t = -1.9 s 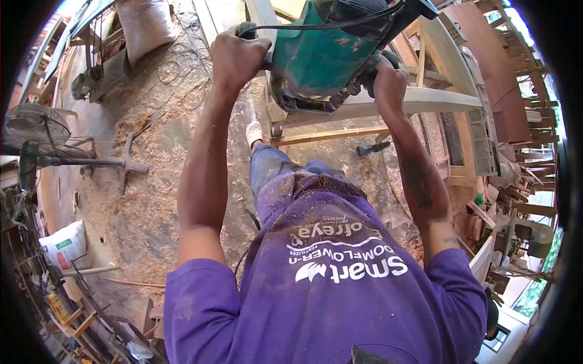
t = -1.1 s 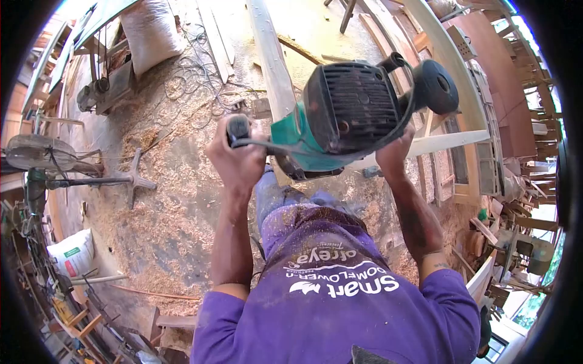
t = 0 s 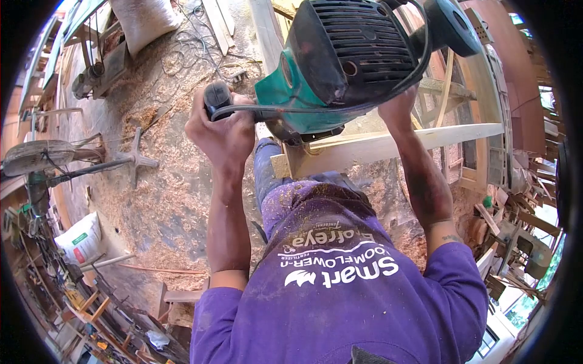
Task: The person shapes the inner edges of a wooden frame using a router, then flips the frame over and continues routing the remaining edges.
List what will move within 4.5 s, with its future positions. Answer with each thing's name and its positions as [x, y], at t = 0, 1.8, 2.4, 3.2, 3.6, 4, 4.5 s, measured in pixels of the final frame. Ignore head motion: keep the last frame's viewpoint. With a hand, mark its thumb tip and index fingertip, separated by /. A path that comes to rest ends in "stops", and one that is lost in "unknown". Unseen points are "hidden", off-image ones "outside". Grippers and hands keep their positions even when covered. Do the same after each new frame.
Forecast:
teal and black electric router: [332, 75] [302, 56] [297, 52] [286, 27] [283, 16] outside outside
left hand: [239, 96]/[229, 93] [231, 53]/[222, 55] [228, 48]/[221, 47] [220, 29]/[218, 27] [221, 18]/[217, 21] [221, 3]/[213, 7] outside
right hand: [377, 62]/[372, 58] [372, 37]/[364, 37] [367, 31]/[364, 33] [356, 10]/[354, 16] [352, 1]/[349, 6] outside outside

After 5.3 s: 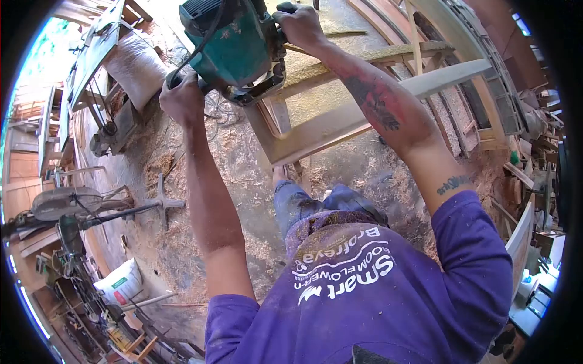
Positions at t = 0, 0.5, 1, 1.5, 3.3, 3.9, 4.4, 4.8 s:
teal and black electric router: [233, 50] [252, 75] [266, 88] [269, 91] [215, 29] [245, 81] [259, 96] [254, 95]
left hand: [188, 72]/[184, 73] [201, 103]/[196, 102] [209, 118]/[204, 118] [211, 125]/[206, 121] [176, 46]/[180, 43] [200, 115]/[194, 112] [218, 142]/[210, 145] [231, 159]/[228, 163]
right hand: [277, 14]/[279, 20] [298, 38]/[299, 42] [316, 49]/[316, 47] [319, 63]/[324, 57] outside [292, 43]/[295, 50] [284, 47]/[283, 52] [264, 55]/[260, 58]

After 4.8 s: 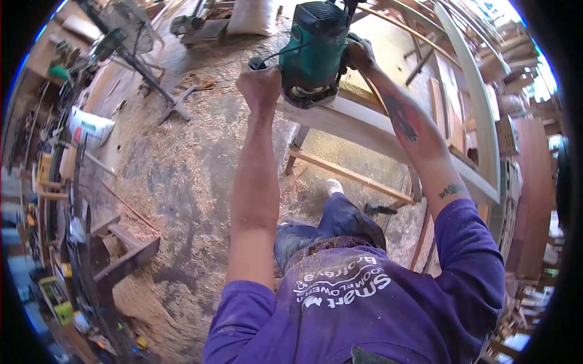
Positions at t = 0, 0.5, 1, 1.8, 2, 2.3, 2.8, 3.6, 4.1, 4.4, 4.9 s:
teal and black electric router: [314, 55] [304, 61] [318, 63] [302, 78] [299, 83] [295, 86] [315, 81] [366, 87] [416, 103] [411, 100] [393, 89]
left hand: [270, 67]/[266, 69] [275, 85]/[270, 88] [294, 88]/[282, 89] [273, 86]/[266, 94] [264, 82]/[256, 91] [252, 93]/[247, 90] [296, 90]/[289, 99] [355, 117]/[346, 119] [404, 142]/[398, 146] [405, 138]/[397, 143] [384, 131]/[374, 139]
right hand: [340, 46]/[336, 46] [322, 45]/[317, 40] [335, 44]/[326, 38] [316, 40]/[315, 39] [311, 39]/[309, 36] [308, 34]/[303, 30] [320, 40]/[322, 44] [371, 63]/[369, 65] [416, 83]/[415, 85] [405, 85]/[403, 80] [393, 71]/[391, 69]

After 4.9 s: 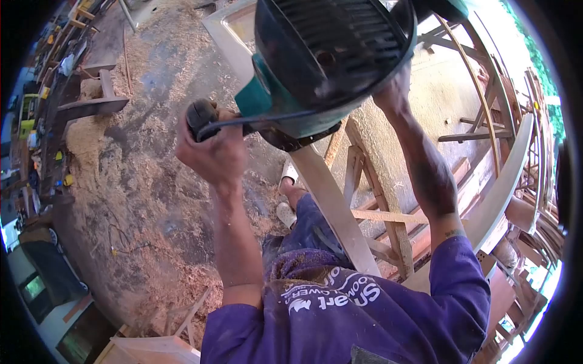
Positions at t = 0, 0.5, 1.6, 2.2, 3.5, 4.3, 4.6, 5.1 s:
teal and black electric router: [319, 68] [281, 64] [238, 25] [229, 14] [348, 120] [300, 67] [270, 54] [246, 34]
left hand: [231, 106]/[212, 109] [208, 83]/[198, 85] [181, 32]/[179, 40] [173, 27]/[169, 35] [258, 156]/[244, 153] [221, 114]/[208, 114] [208, 93]/[195, 95] [195, 63]/[183, 68]
right hand: [364, 58]/[360, 52] [347, 37]/[352, 39] outside outside [385, 86]/[380, 82] [357, 47]/[355, 46] [339, 31]/[342, 35] [317, 15]/[320, 14]

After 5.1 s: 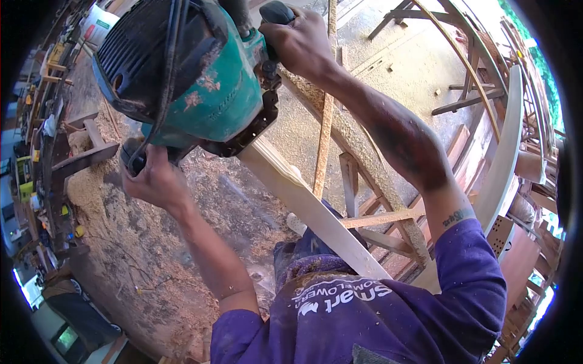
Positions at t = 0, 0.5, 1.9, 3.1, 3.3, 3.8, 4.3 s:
teal and black electric router: [193, 84] [178, 69] [147, 47] [201, 77] [229, 94] [294, 138] [363, 188]
left hand: [153, 131]/[145, 136] [141, 118]/[136, 118] [115, 94]/[121, 91] [156, 124]/[149, 125] [176, 146]/[173, 148] [231, 195]/[216, 200] [297, 242]/[281, 241]
right hand: [264, 35]/[268, 32] [244, 27]/[250, 25] outside [256, 29]/[256, 27] [282, 48]/[285, 45] [343, 87]/[340, 87] [399, 143]/[393, 136]

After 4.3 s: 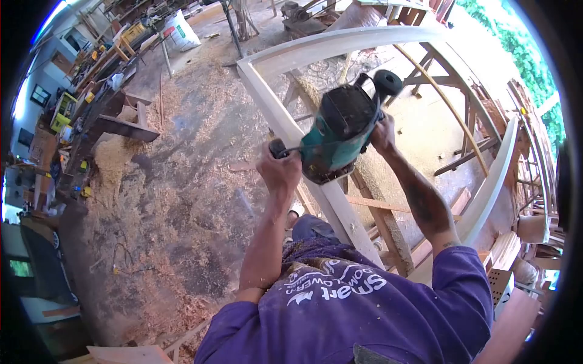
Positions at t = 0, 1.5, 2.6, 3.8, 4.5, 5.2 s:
teal and black electric router: [339, 132] [350, 182] [345, 141] [325, 141] [318, 124] [299, 123]
left hand: [292, 148]/[283, 147] [276, 52]/[279, 42] [296, 137]/[292, 133] [282, 152]/[278, 149] [275, 141]/[271, 144] [254, 110]/[254, 113]
right hand: [366, 118]/[363, 116] [378, 154]/[386, 155] [382, 137]/[379, 132] [372, 135]/[368, 132] [353, 113]/[353, 113] [333, 86]/[335, 87]

